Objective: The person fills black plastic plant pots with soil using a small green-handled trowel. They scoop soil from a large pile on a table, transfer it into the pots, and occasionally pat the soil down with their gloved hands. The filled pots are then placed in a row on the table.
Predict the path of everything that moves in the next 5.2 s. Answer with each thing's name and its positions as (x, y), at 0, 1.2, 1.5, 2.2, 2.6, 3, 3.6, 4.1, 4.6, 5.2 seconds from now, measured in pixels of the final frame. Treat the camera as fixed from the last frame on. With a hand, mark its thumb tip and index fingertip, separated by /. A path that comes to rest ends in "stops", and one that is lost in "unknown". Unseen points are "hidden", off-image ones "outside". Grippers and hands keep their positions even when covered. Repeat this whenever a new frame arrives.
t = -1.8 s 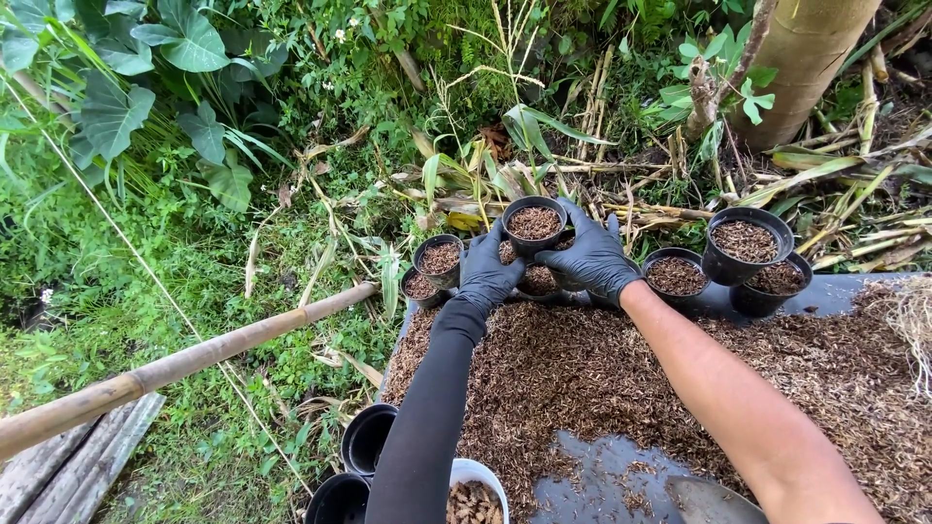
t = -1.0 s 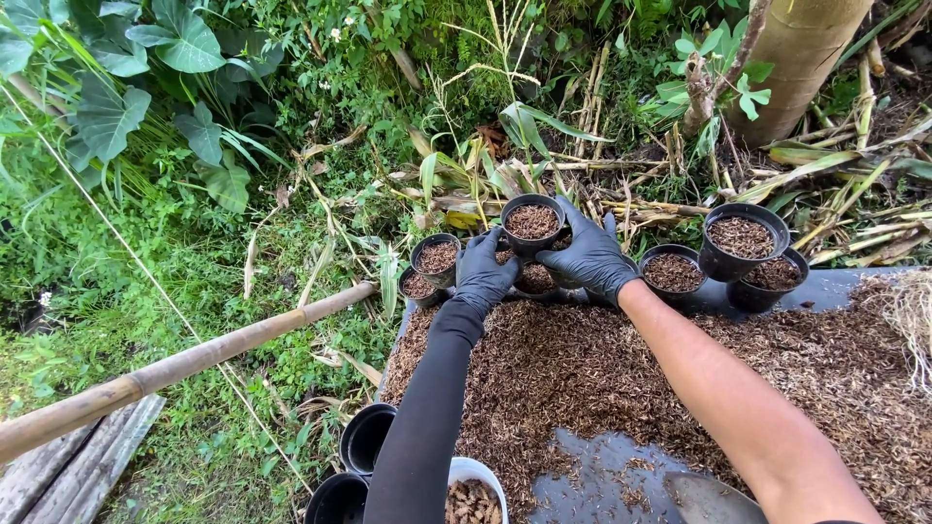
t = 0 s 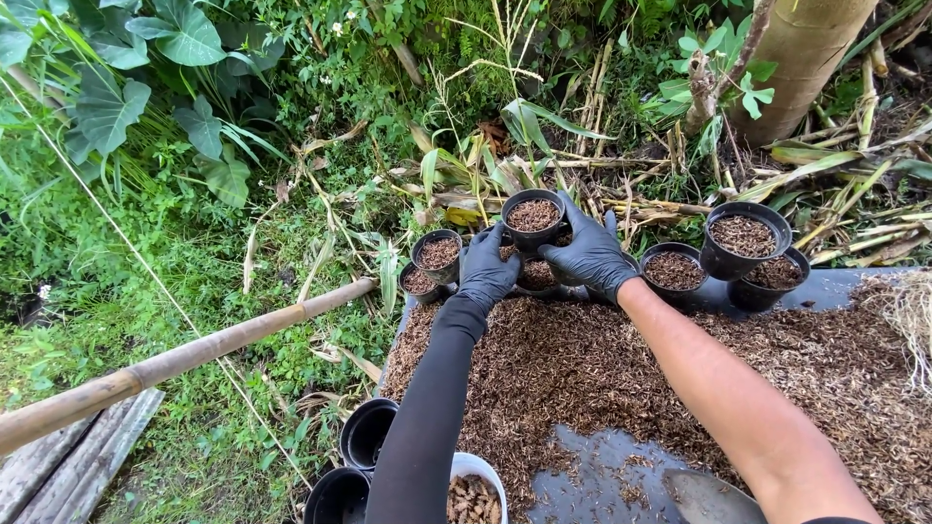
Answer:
green-handled metal trowel: (718, 501) (718, 501) (718, 501) outside outside (614, 484) (628, 494) (679, 503) stops
black plastic pot with drainage holes: (336, 498) (336, 498) (336, 498) (336, 498) (336, 498) (336, 498) (336, 498) (336, 498) (341, 500) (296, 512)
left hand: (517, 258)/(503, 221) (454, 243)/(460, 215) (536, 499)/(548, 463) outside outside outside outside outside outside outside
right hand: (536, 253)/(556, 191) (631, 297)/(649, 232) outside outside outside (629, 508)/(629, 501) (651, 514)/(646, 503) outside/(714, 477) stops

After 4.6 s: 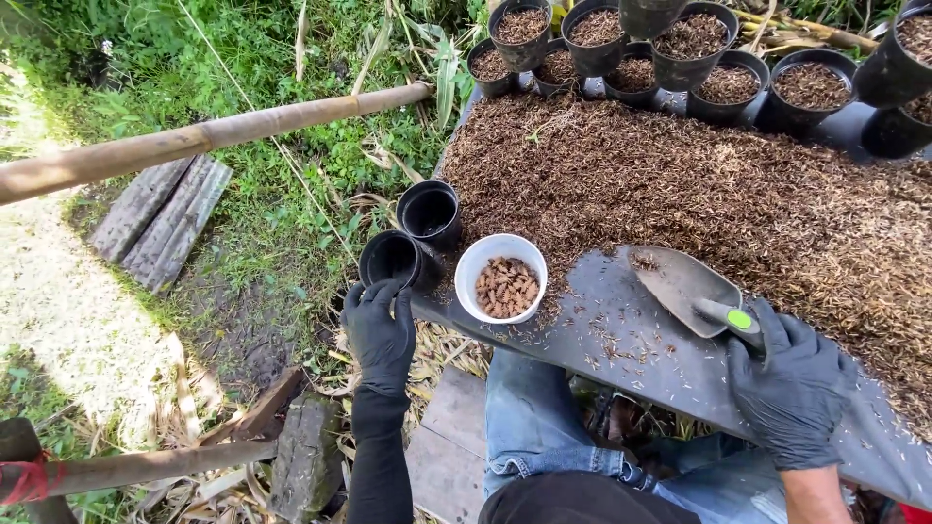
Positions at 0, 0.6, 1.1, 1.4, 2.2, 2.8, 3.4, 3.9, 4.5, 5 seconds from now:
green-handled metal trowel: (717, 310) (717, 310) (717, 310) (717, 310) (731, 341) (857, 403) (776, 386) (733, 346) (738, 310) (711, 285)
black plastic pot with drainage holes: (393, 262) (356, 261) (572, 361) (618, 341) (613, 309) (606, 305) stops
left hand: (406, 292)/(402, 282) (340, 285)/(340, 289) (589, 395)/(553, 386) (643, 369)/(596, 323) (657, 361)/(614, 279) (650, 356)/(604, 275) (641, 349)/(589, 272) (642, 343)/(584, 270) (639, 333)/(571, 265) (635, 330)/(560, 268)
right hand: (731, 343)/(760, 299) (729, 341)/(759, 298) (731, 341)/(765, 299) (732, 343)/(760, 303) (746, 388)/(767, 361) (824, 423)/(813, 394) (751, 402)/(742, 387) (722, 372)/(712, 349) (706, 344)/(707, 330) (703, 314)/(710, 311)

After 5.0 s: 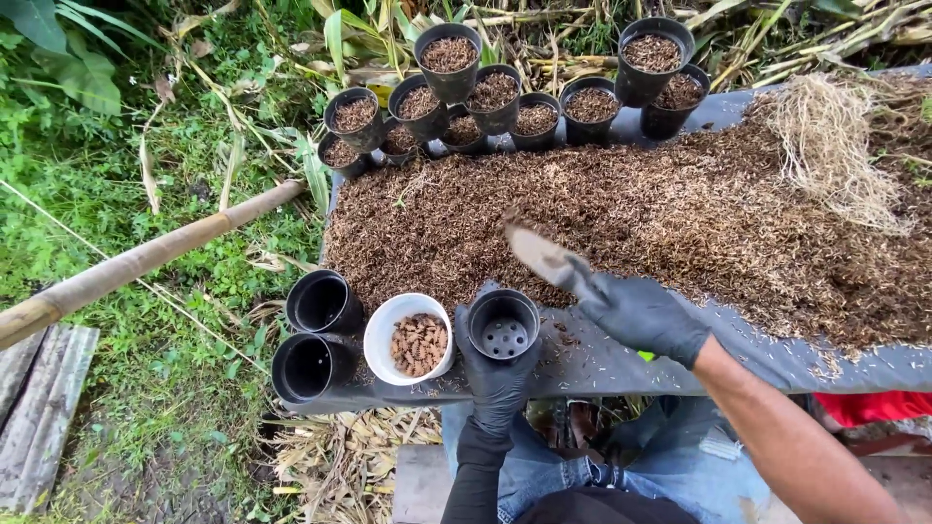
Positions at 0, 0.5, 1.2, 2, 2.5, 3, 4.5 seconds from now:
green-handled metal trowel: (574, 279) (618, 291) (611, 324) (608, 321) (622, 313) (652, 356) (636, 281)
right hand: (577, 305)/(586, 300) (630, 324)/(634, 319) (622, 365)/(628, 369) (616, 360)/(608, 348) (633, 359)/(622, 345) (655, 371)/(692, 380) (639, 306)/(697, 306)

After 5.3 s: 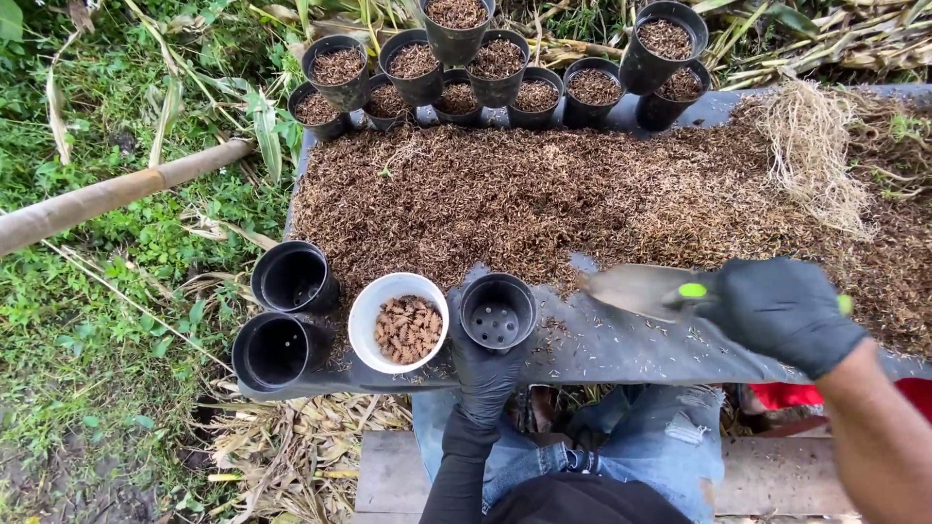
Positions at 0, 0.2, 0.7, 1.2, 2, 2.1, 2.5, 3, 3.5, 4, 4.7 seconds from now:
green-handled metal trowel: (673, 294) (585, 286) (588, 277) (621, 291) (606, 293) (594, 285) (568, 299) (656, 256) (568, 264) (626, 284) (600, 296)
black plastic pot with drainage holes: (497, 311) (499, 314) (504, 309) (508, 310) (524, 313) (524, 313) (527, 316) (511, 309) stops
left hand: (530, 321)/(449, 288) (533, 320)/(452, 289) (535, 319)/(459, 284) (539, 322)/(467, 282) (554, 336)/(492, 286) (555, 336)/(491, 286) (555, 335)/(502, 283) (537, 318)/(474, 280) (534, 317)/(471, 280) (542, 327)/(481, 283) (549, 337)/(487, 280)
right hand: (690, 313)/(723, 301) (602, 308)/(617, 294) (599, 298)/(605, 278) (636, 310)/(640, 289) (625, 274)/(662, 277) (629, 263)/(635, 258) (600, 268)/(620, 284) (699, 270)/(734, 280) (588, 282)/(596, 261) (642, 307)/(664, 272) (612, 272)/(670, 305)

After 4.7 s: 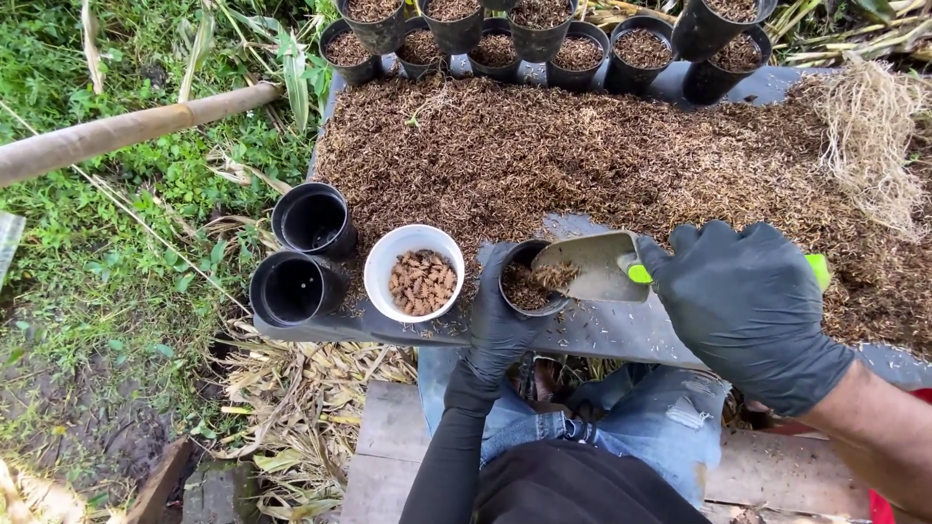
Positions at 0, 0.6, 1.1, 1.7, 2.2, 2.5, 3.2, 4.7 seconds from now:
green-handled metal trowel: (625, 268) (601, 276) (657, 246) (588, 240) (655, 274) (631, 271) (615, 272) (673, 258)
left hand: (565, 306)/(509, 242) (569, 295)/(542, 242) (563, 303)/(490, 247) (554, 303)/(491, 249) (567, 298)/(505, 244) (568, 307)/(513, 243) stops
right hand: (641, 244)/(698, 284) (621, 254)/(661, 257) (670, 247)/(721, 269) (602, 262)/(600, 231) (672, 292)/(671, 256) (645, 263)/(712, 303) (629, 251)/(683, 284) (632, 273)/(643, 248)

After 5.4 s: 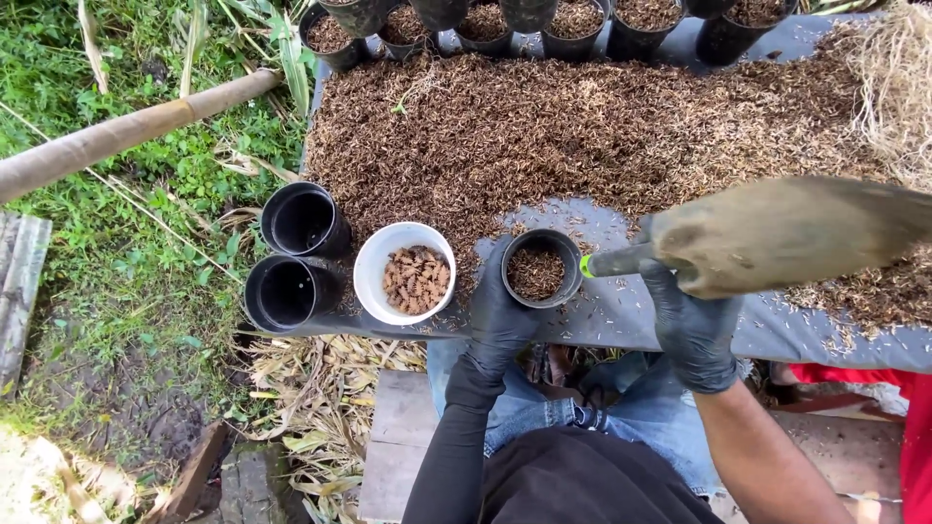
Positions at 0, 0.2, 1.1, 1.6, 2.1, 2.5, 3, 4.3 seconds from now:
green-handled metal trowel: (699, 250) (697, 248) (670, 276) (611, 290) (599, 268) (678, 221) (655, 266) (640, 260)
left hand: (557, 297)/(513, 234) (560, 299)/(507, 234) (564, 304)/(515, 240) (570, 311)/(520, 241) (562, 304)/(505, 242) (556, 299)/(503, 254) (555, 290)/(499, 256) (563, 299)/(500, 248)
right hand: (635, 259)/(680, 222) (641, 258)/(668, 239) (679, 288)/(675, 257) (599, 304)/(642, 284) (629, 235)/(666, 273) (679, 240)/(703, 235) (661, 276)/(679, 267) (661, 245)/(670, 255)

